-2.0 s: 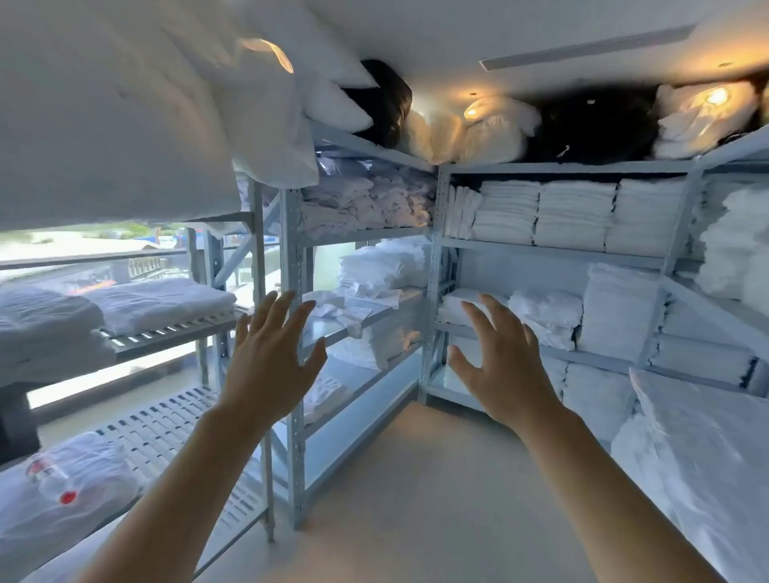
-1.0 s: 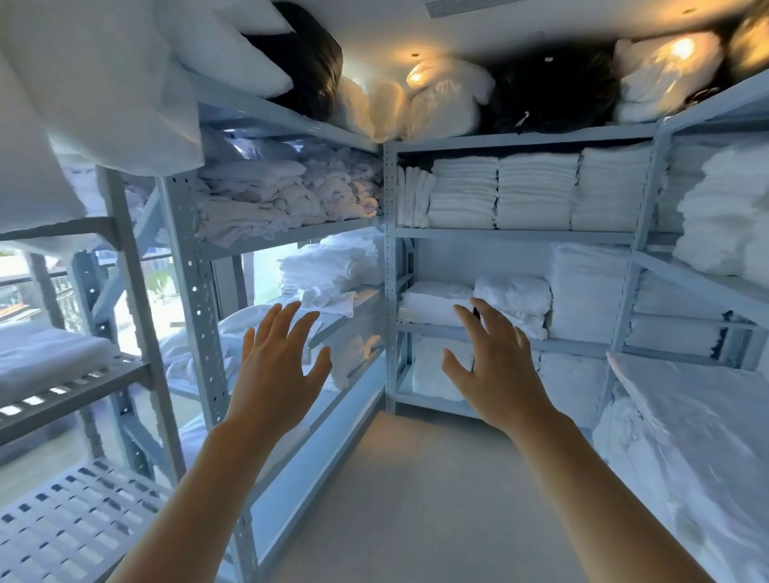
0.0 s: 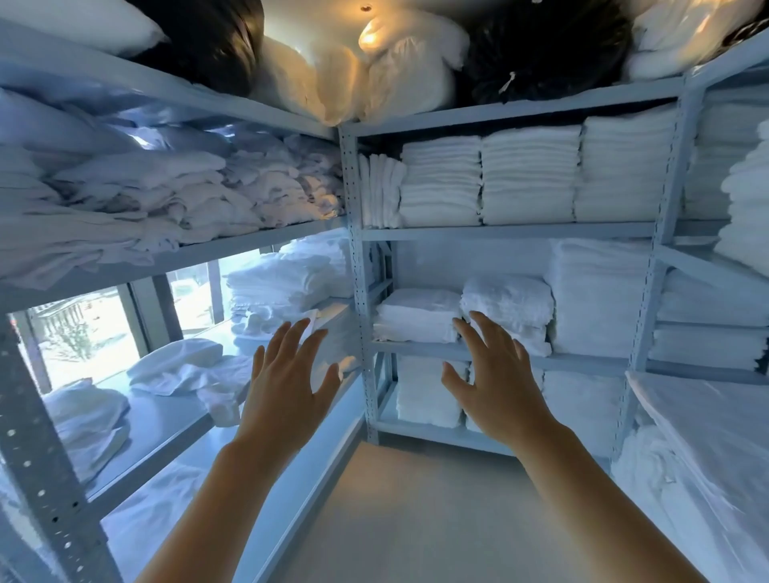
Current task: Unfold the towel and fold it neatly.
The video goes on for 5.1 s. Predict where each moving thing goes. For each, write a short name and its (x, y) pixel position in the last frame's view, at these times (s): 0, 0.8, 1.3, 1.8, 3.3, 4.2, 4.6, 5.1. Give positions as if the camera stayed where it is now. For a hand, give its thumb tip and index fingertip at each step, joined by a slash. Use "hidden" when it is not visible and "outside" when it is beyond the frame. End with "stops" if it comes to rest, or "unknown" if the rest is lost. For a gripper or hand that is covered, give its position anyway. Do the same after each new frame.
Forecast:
white crumpled towel: (195, 374) (195, 374) (195, 374) (195, 374) (195, 374) (193, 379) (190, 401) (200, 409)
left hand: (333, 364)/(324, 334) (275, 311)/(272, 296) (233, 317)/(225, 307) (206, 336)/(192, 327) (154, 424)/(133, 426) (200, 358)/(181, 353) (202, 365)/(174, 351) (208, 370)/(191, 357)
right hand: (445, 361)/(458, 318) (343, 301)/(354, 278) (293, 299)/(297, 281) (256, 307)/(254, 294) (188, 383)/(180, 374) (195, 340)/(193, 340) (186, 362)/(174, 347) (206, 364)/(195, 353)

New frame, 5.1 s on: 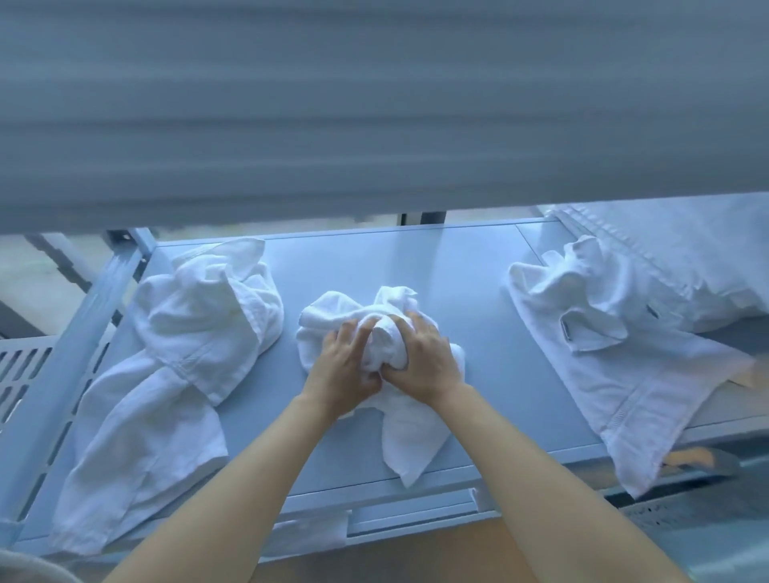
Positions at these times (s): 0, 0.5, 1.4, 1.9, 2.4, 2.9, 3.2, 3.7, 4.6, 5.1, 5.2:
white crumpled towel: (384, 355) (307, 309) (166, 360) (158, 371) stops
white hand towel with label: (613, 343) (613, 343) (613, 343) (613, 343) (613, 343) (606, 351) (550, 364) (455, 388) (452, 388) (431, 360) (433, 378)
left hand: (377, 376)/(374, 321) (291, 326)/(291, 274) (160, 393)/(146, 325) (384, 361)/(376, 305) (578, 379)/(571, 330) (581, 408)/(576, 373) (521, 424)/(519, 385) (414, 475)/(419, 431) (405, 354)/(399, 354) (341, 260)/(338, 233) (386, 296)/(381, 272)
right hand: (379, 366)/(388, 316) (297, 325)/(315, 273) (162, 378)/(184, 306) (403, 347)/(428, 292) (595, 353)/(620, 312) (587, 395)/(592, 361) (529, 408)/(536, 370) (444, 442)/(451, 407) (446, 330)/(449, 320) (434, 277)/(442, 241) (435, 304)/(442, 268)

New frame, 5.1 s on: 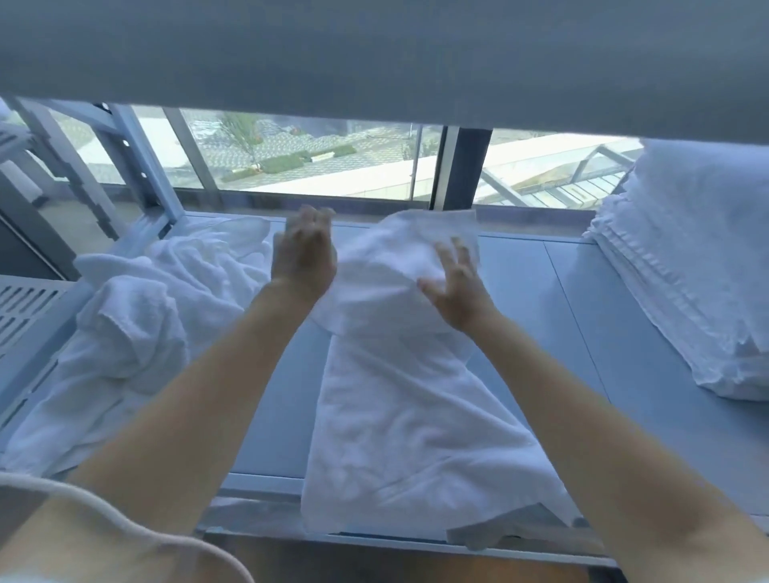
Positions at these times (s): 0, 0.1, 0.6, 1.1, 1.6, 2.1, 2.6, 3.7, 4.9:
white hand towel with label: (402, 367) (402, 386) (398, 392) (411, 422) (421, 413) (404, 407) (393, 440) (407, 436) (419, 457)
left hand: (321, 246)/(324, 218) (364, 291)/(364, 265) (373, 396)/(377, 340) (378, 443)/(413, 417) (393, 399)/(406, 403) (295, 338)/(323, 334) (311, 476)/(357, 445) (312, 358)/(331, 330) (369, 441)/(367, 398)
right hand: (421, 279)/(439, 243) (419, 308)/(435, 272) (421, 401)/(443, 350) (469, 438)/(480, 392) (514, 390)/(502, 377) (487, 346)/(481, 322) (447, 457)/(435, 404) (539, 371)/(533, 346) (548, 415)/(527, 396)

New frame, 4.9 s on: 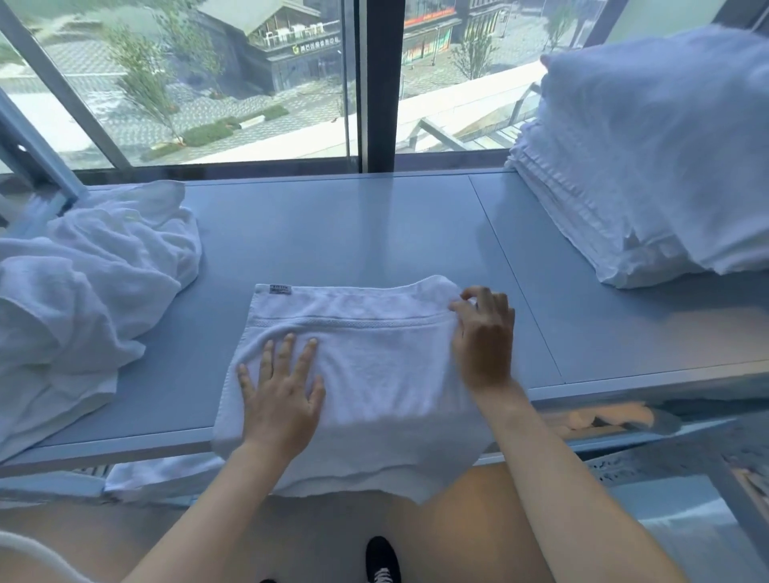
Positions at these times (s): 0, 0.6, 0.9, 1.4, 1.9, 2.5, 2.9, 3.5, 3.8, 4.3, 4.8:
white hand towel with label: (367, 385) (368, 390) (361, 392) (369, 394) (381, 368) (380, 366) (368, 341) (369, 339) (363, 345) (369, 334) (369, 316)
left hand: (315, 377)/(310, 341) (307, 402)/(300, 360) (304, 401)/(296, 358) (309, 409)/(300, 367) (323, 342)/(308, 310) (318, 357)/(304, 320) (310, 280)/(297, 256) (305, 377)/(294, 340) (304, 382)/(290, 343) (303, 358)/(290, 322) (302, 305)/(291, 275)
right hand: (473, 325)/(453, 312) (467, 338)/(457, 302) (438, 355)/(430, 324) (435, 353)/(438, 315) (440, 280)/(437, 260) (443, 369)/(444, 328) (415, 291)/(416, 260) (417, 290)/(419, 258) (435, 338)/(431, 304) (453, 331)/(447, 297) (439, 285)/(435, 257)

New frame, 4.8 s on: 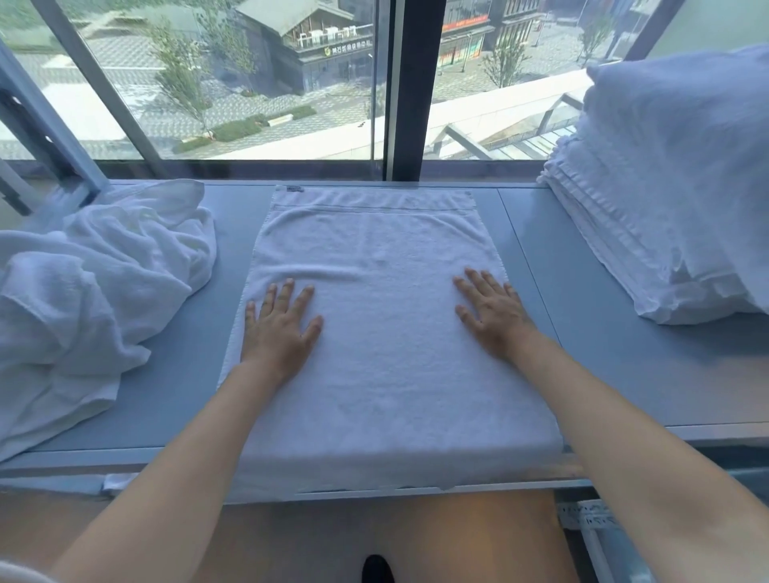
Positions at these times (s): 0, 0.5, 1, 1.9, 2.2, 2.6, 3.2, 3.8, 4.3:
white hand towel with label: (384, 334) (379, 341) (380, 349) (384, 364) (380, 398) (335, 561) outside outside (435, 460)
left hand: (315, 318)/(305, 286) (323, 334)/(313, 301) (352, 422)/(350, 374) (284, 461)/(285, 406) (238, 479)/(263, 454) outside outside (305, 529)/(308, 524) (222, 443)/(265, 401)
right hand: (461, 306)/(459, 276) (407, 375)/(404, 335) (412, 397)/(408, 354) (482, 452)/(476, 394) (518, 459)/(498, 441) outside/(540, 569) outside (696, 520)/(701, 518) (595, 382)/(577, 381)

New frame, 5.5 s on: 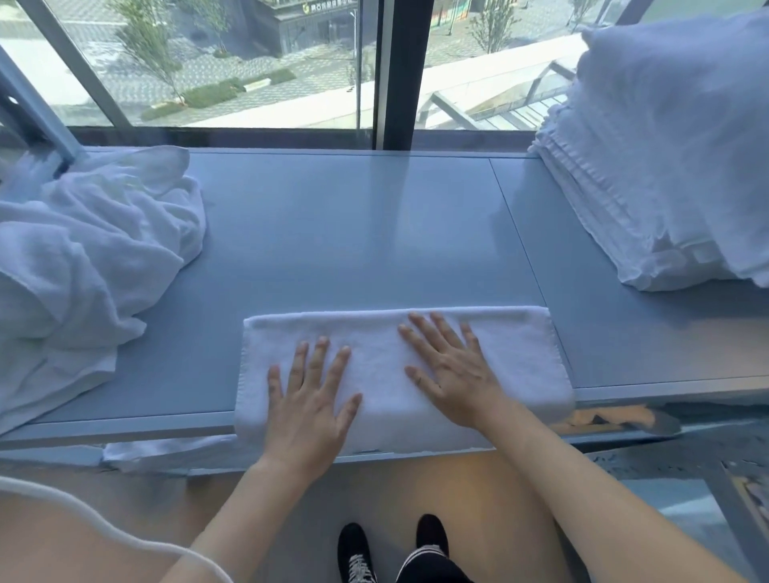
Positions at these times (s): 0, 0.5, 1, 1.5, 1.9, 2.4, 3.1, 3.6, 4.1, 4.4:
white hand towel with label: (399, 379) (393, 337) (396, 341) (389, 333) (382, 293) (388, 290) (393, 291) (402, 299) (398, 289) (400, 265)
left hand: (353, 393)/(341, 346) (351, 288)/(340, 256) (339, 298)/(335, 271) (310, 380)/(298, 339) (309, 294)/(299, 264) (380, 384)/(381, 350) (293, 405)/(323, 363) (263, 382)/(278, 369) (289, 405)/(305, 384) (271, 352)/(284, 344)
right hand: (410, 364)/(406, 324) (402, 271)/(400, 242) (470, 369)/(471, 328) (460, 355)/(463, 313) (441, 276)/(443, 245) (412, 368)/(406, 329) (509, 392)/(464, 353) (544, 356)/(519, 341) (533, 370)/(505, 346) (533, 324)/(512, 309)

